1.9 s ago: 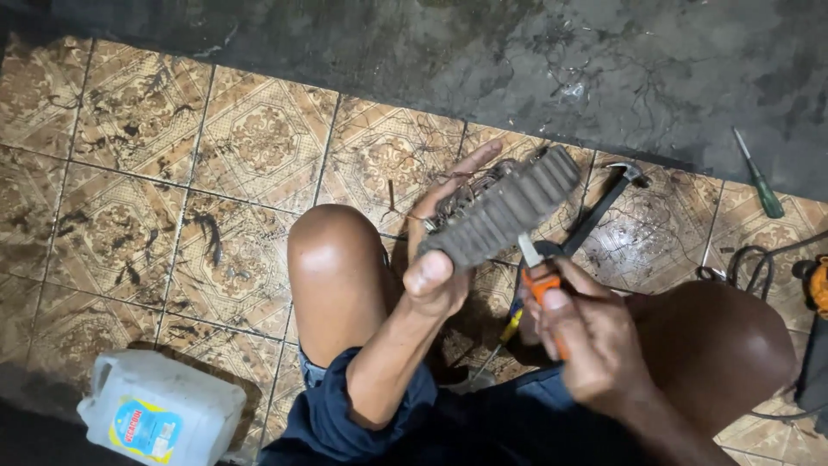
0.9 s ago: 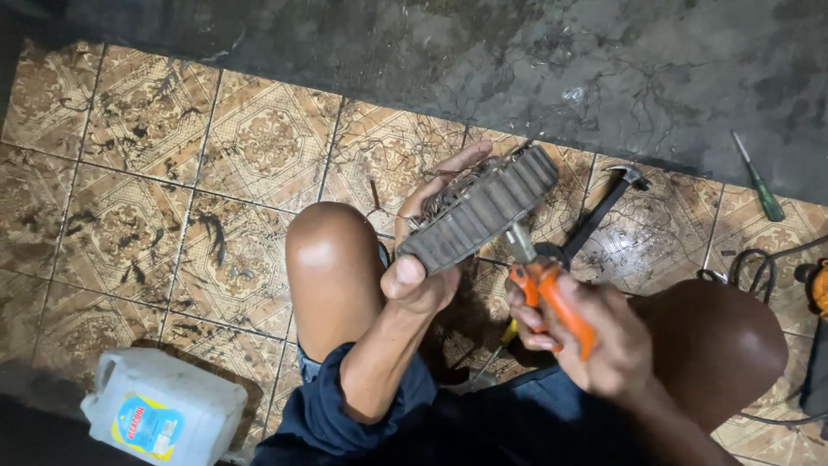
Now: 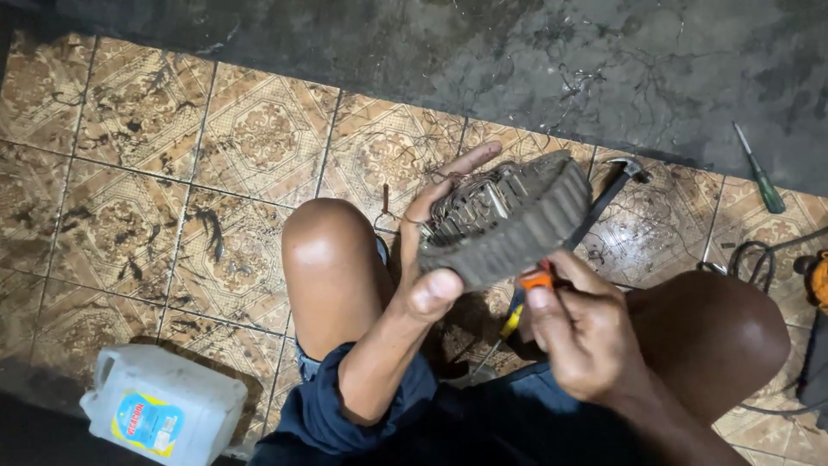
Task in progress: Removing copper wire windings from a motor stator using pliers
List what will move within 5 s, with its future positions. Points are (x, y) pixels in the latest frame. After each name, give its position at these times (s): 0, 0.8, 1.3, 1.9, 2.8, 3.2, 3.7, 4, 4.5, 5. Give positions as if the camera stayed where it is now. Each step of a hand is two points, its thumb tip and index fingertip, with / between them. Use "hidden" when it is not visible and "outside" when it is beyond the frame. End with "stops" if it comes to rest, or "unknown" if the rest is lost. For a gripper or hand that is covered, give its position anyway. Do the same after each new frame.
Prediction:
gray ring-shaped motor stator: (505, 223) (482, 205) (492, 253) (462, 199) (447, 183) (455, 192) (446, 199) (451, 199) (448, 203) (447, 183)
orange-handled needle-nose pliers: (536, 278) (557, 302) (548, 313) (525, 291) (506, 323) (550, 336) (589, 335) (616, 331) (580, 331) (562, 298)
left hand: (459, 282)/(454, 182) (418, 252)/(478, 145) (401, 294)/(452, 178) (356, 233)/(437, 201) (376, 227)/(435, 172) (392, 236)/(440, 178) (365, 238)/(433, 174) (377, 254)/(455, 148) (381, 250)/(413, 172) (349, 259)/(430, 175)
right hand: (532, 301)/(545, 346) (592, 325)/(552, 327) (591, 302)/(545, 335) (532, 325)/(520, 315) (514, 356)/(500, 345) (587, 365)/(576, 393) (589, 345)/(615, 333) (623, 333)/(591, 294) (590, 357)/(598, 346) (586, 355)/(621, 314)

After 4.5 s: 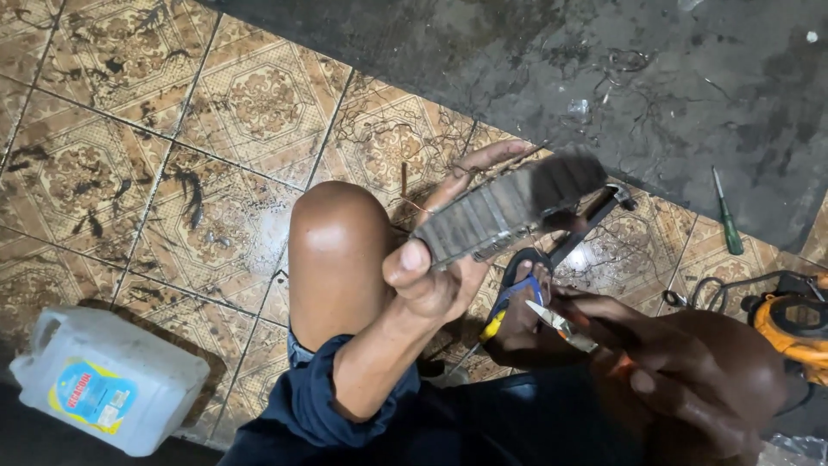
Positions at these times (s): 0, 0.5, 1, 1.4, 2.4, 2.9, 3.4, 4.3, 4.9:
gray ring-shaped motor stator: (508, 211) (495, 187) (513, 205) (518, 215) (545, 240) (558, 256) (533, 220) (562, 261) (544, 249)
orange-handled needle-nose pliers: (598, 349) (575, 313) (571, 314) (563, 314) (571, 317) (566, 324) (570, 327) (548, 323) (544, 312)
left hand: (425, 252)/(474, 173) (379, 256)/(477, 176) (415, 237)/(487, 188) (421, 244)/(526, 163) (448, 281)/(513, 190) (469, 293)/(524, 185) (449, 243)/(544, 158) (485, 287)/(533, 182) (449, 267)/(501, 191)
right hand: (603, 376)/(619, 367) (590, 370)/(640, 337) (586, 364)/(624, 330) (582, 363)/(610, 326) (615, 317)/(557, 300) (573, 363)/(541, 343) (577, 369)/(555, 342) (568, 324)/(526, 328) (536, 331)/(529, 308)

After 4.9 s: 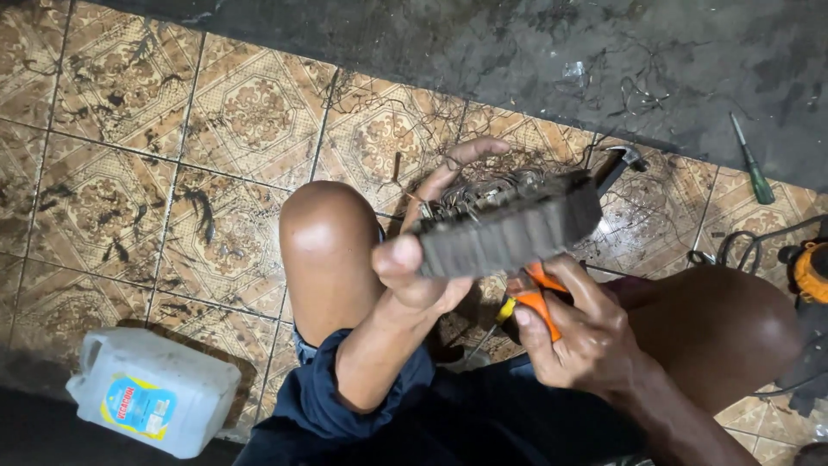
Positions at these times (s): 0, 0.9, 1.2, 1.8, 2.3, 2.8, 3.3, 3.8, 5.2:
gray ring-shaped motor stator: (506, 225) (461, 173) (449, 168) (503, 194) (469, 169) (502, 172) (481, 174) (471, 209) (459, 182)
orange-handled needle-nose pliers: (533, 290) (526, 304) (533, 300) (540, 286) (537, 279) (503, 274) (553, 297) (570, 299) (544, 303)
left hand: (415, 253)/(456, 172) (356, 185)/(446, 128) (351, 212)/(447, 124) (440, 227)/(469, 135) (394, 206)/(456, 124) (446, 200)/(479, 134) (412, 210)/(467, 116) (375, 238)/(478, 137) (371, 210)/(459, 122)
right hand: (526, 309)/(518, 288) (525, 334)/(512, 316) (562, 319)/(521, 321) (540, 328)/(526, 315) (576, 291)/(518, 279) (501, 302)/(487, 286) (590, 324)/(537, 323) (575, 341)/(607, 307) (569, 321)/(526, 315)

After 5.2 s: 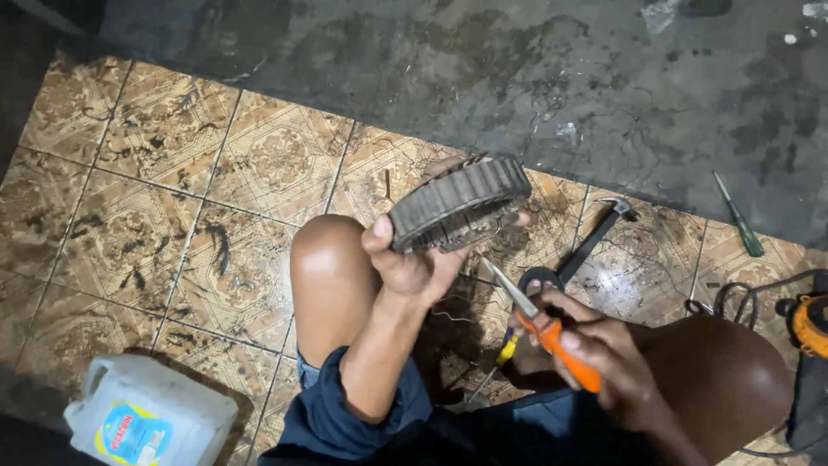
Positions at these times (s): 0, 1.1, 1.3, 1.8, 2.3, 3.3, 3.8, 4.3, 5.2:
gray ring-shaped motor stator: (461, 205) (509, 234) (509, 231) (488, 220) (515, 223) (482, 207) (432, 178) (426, 174) (438, 191)
orange-handled needle-nose pliers: (543, 326) (546, 303) (541, 295) (539, 299) (525, 281) (511, 284) (628, 342) (600, 315) (553, 271)
left hand: (387, 226)/(461, 157) (474, 268)/(496, 175) (481, 270)/(490, 183) (434, 253)/(475, 175) (494, 262)/(497, 190) (425, 220)/(476, 173) (371, 193)/(429, 147) (377, 203)/(413, 148) (371, 214)/(440, 147)
right hand: (567, 341)/(527, 339) (536, 327)/(525, 322) (535, 320)/(526, 334) (561, 298)/(519, 290) (513, 301)/(518, 290) (515, 319)/(511, 307) (672, 361)/(610, 327) (745, 293)/(667, 240) (576, 267)/(546, 277)

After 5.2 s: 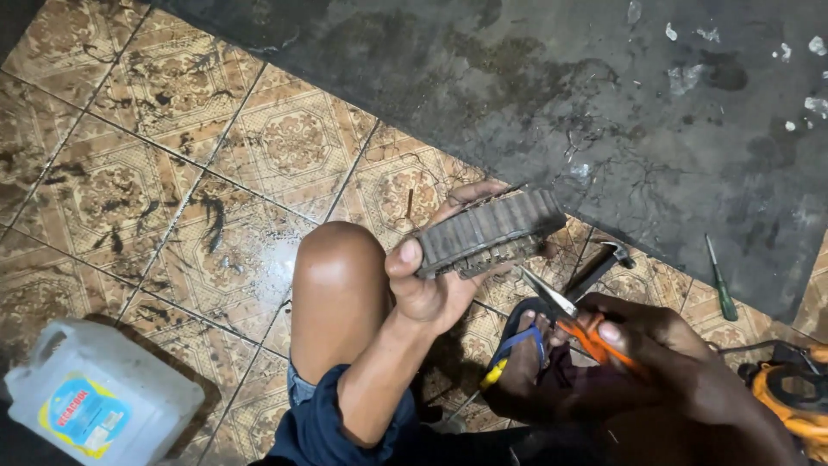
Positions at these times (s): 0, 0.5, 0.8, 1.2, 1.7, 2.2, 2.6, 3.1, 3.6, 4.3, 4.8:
gray ring-shaped motor stator: (489, 233) (528, 245) (479, 207) (505, 240) (515, 247) (503, 224) (501, 218) (522, 244) (468, 213) (508, 262) (504, 254)
orange-handled needle-nose pliers: (577, 326) (549, 334) (671, 356) (588, 331) (576, 318) (577, 311) (568, 306) (557, 322) (652, 363) (568, 325) (605, 346)
left hand: (416, 247)/(494, 183) (481, 248)/(517, 197) (417, 224)/(486, 175) (443, 262)/(501, 186) (463, 276)/(503, 189) (448, 237)/(504, 190) (442, 235)/(505, 186) (486, 280)/(506, 200) (404, 234)/(478, 183) (455, 297)/(499, 202) (456, 280)/(498, 203)
right hand: (605, 328)/(565, 329) (565, 370)/(554, 382) (691, 377)/(648, 389) (609, 342)/(577, 331) (601, 335)/(574, 315) (595, 323)/(574, 322) (588, 332)/(579, 353) (570, 354)/(573, 381) (683, 407)/(649, 391) (590, 349)/(565, 320) (630, 380)/(617, 414)

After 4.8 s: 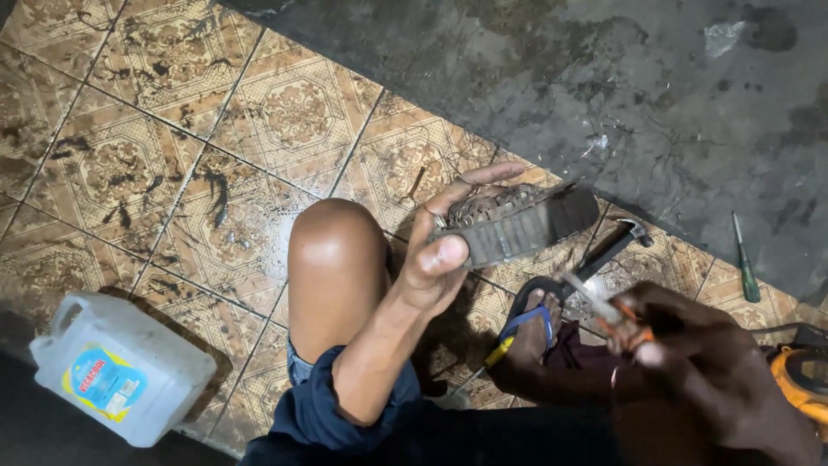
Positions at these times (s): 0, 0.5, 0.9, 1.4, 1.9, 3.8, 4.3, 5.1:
gray ring-shaped motor stator: (515, 225) (547, 228) (484, 181) (554, 226) (467, 179) (560, 251) (579, 266) (562, 254)
orange-handled needle-nose pliers: (618, 324) (587, 286) (584, 286) (616, 234) (597, 247) (662, 205) (664, 234) (667, 275)
left hand: (462, 252)/(511, 171) (501, 242)/(536, 171) (430, 190)/(480, 149) (523, 242)/(537, 190) (414, 182)/(464, 152) (578, 292)/(552, 209) (594, 307)/(573, 214) (577, 292)/(547, 200)
right hand: (643, 359)/(626, 393) (614, 275)/(554, 277) (597, 341)/(571, 338) (599, 259)/(586, 254) (565, 313)/(571, 276) (688, 238)/(680, 231) unknown

